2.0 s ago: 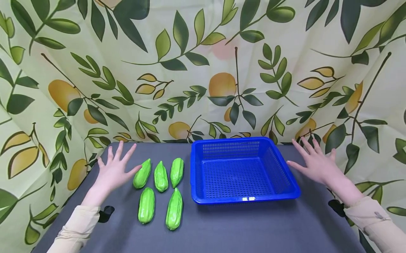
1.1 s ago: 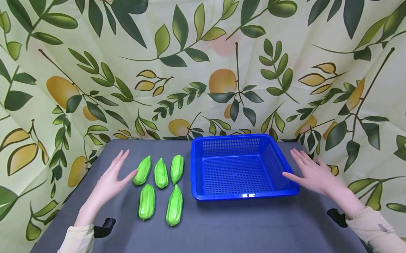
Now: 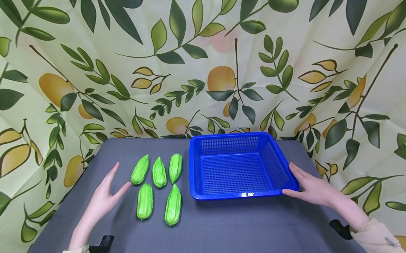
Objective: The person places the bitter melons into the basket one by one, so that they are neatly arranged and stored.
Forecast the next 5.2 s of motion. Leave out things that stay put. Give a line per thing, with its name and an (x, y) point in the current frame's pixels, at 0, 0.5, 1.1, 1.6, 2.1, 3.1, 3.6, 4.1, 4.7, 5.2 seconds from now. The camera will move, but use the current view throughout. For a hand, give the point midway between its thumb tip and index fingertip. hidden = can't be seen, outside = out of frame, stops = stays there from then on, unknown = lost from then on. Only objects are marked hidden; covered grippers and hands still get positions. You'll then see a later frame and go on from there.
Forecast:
green bitter melon: (145, 202) (145, 202) (145, 202) (145, 202) (145, 202) (145, 199) (141, 194) (139, 186) (146, 177) (151, 165)
left hand: (123, 173) (123, 184) (133, 193) (137, 200) (143, 203) (146, 200) (143, 195) (140, 186) (147, 177) (151, 165)

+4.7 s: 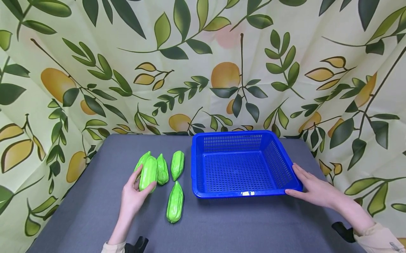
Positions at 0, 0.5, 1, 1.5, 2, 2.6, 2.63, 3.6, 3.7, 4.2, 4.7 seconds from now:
green bitter melon: (148, 174) (154, 162) (161, 153) (170, 145) (180, 140) (194, 131) (195, 131) (211, 120) (211, 119) (213, 119) (220, 130)
left hand: (149, 174) (154, 162) (162, 153) (171, 145) (181, 139) (196, 130) (196, 129) (215, 118) (215, 117) (216, 116) (223, 126)

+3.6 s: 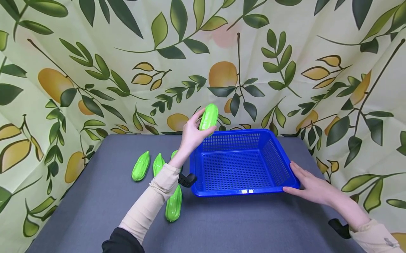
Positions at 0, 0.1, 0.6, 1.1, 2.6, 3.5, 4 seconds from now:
green bitter melon: (209, 119) (209, 118) (210, 118) (218, 129) (218, 149) (217, 155) (212, 160)
left hand: (212, 117) (213, 116) (214, 115) (221, 125) (222, 147) (222, 153) (217, 159)

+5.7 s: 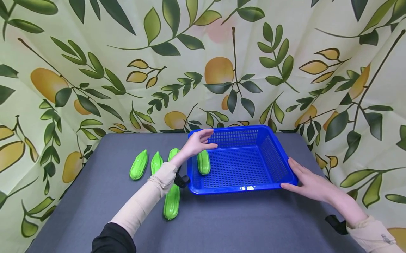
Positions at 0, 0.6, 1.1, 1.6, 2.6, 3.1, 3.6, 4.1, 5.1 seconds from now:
left hand: (217, 138) (208, 134) (195, 137) (184, 141) (175, 159) (172, 171) (173, 183) (172, 193) (172, 198)

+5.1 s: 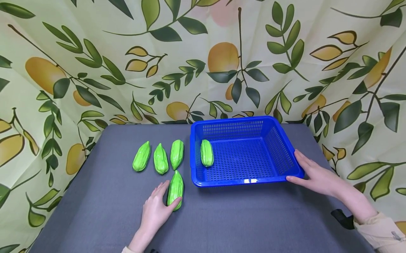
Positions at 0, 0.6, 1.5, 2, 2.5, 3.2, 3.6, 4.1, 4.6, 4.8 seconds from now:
green bitter melon with pointed tip: (175, 191) (176, 189) (174, 189) (166, 175) (167, 158) (180, 145) (193, 135) (202, 123) (212, 117) (216, 116)
left hand: (175, 191) (178, 191) (175, 192) (167, 178) (169, 162) (183, 147) (195, 136) (205, 125) (215, 118) (218, 116)

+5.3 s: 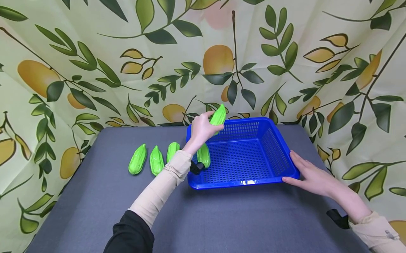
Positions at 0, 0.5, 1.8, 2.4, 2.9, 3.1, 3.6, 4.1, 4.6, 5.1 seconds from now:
green bitter melon with pointed tip: (217, 119) (223, 127) (219, 145) (218, 146) (218, 150) (218, 149) (218, 149) (218, 155) stops
left hand: (221, 118) (228, 126) (224, 146) (222, 149) (223, 152) (223, 152) (224, 152) (224, 140) (226, 133) (219, 130)

